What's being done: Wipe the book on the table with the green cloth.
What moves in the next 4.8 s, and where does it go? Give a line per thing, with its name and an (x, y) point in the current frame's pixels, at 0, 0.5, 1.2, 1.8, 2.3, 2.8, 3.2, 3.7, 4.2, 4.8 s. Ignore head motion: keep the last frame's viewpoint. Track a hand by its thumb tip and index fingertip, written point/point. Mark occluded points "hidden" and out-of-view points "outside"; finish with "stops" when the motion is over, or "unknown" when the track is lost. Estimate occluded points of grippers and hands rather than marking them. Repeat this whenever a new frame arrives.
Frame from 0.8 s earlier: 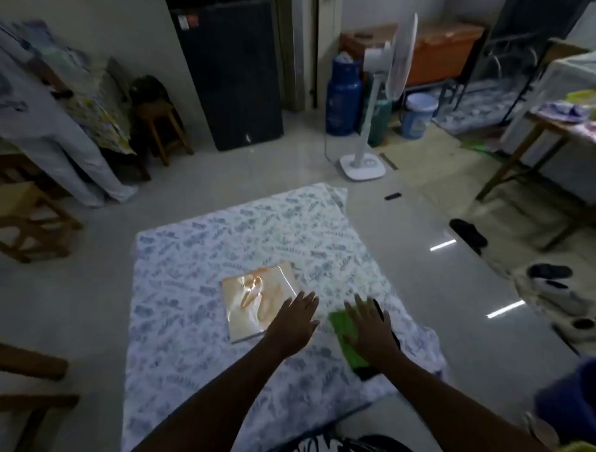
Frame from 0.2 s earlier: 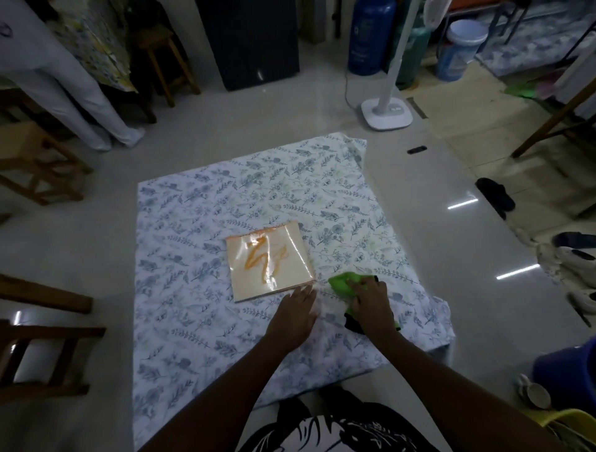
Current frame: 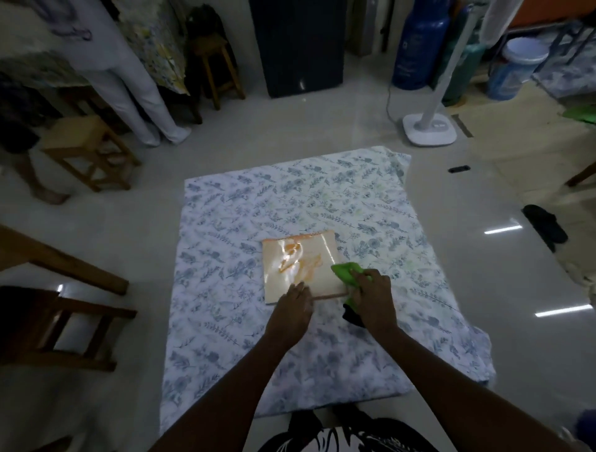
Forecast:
green cloth with black trim: (354, 287) (328, 265) (315, 254) (308, 272) (300, 263) (295, 263) (289, 262) (284, 260) (296, 273) (307, 263)
left hand: (310, 308)/(307, 287) (289, 300)/(273, 267) (289, 299)/(275, 266) (289, 299)/(274, 267) (282, 299)/(268, 266) stops
right hand: (361, 294)/(355, 277) (309, 267)/(319, 259) (299, 254)/(300, 235) (292, 275)/(294, 255) (287, 268)/(288, 249) (281, 269)/(281, 248) (275, 267)/(278, 247) (274, 267)/(274, 247) (284, 283)/(285, 261) (296, 272)/(297, 250)

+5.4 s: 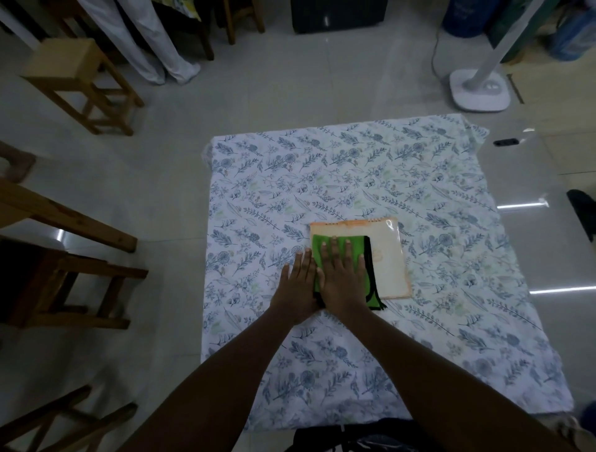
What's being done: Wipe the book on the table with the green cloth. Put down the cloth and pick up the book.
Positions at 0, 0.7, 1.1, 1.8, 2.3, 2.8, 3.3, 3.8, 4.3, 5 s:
green cloth with black trim: (346, 270) (349, 274) (377, 257) (408, 297) (476, 344) (476, 351) stops
cream book with orange edge: (360, 259) (360, 259) (360, 259) (360, 259) (360, 259) (361, 260) (359, 262) (370, 259) (365, 237) (360, 158)
left hand: (332, 298)/(312, 256) (334, 297)/(312, 254) (337, 304)/(311, 254) (337, 305)/(313, 254) (397, 340)/(391, 296) (375, 306)/(357, 275) (328, 261)/(311, 250) (329, 241)/(322, 232) (317, 230)/(317, 223) (305, 141)/(308, 131)
right hand: (321, 269)/(328, 244) (326, 273)/(328, 247) (352, 251)/(361, 228) (405, 300)/(399, 279) (426, 340)/(441, 311) (406, 300)/(411, 284) (393, 253)/(401, 252) (422, 231)/(416, 235) (428, 221)/(422, 221) (427, 126)/(417, 133)

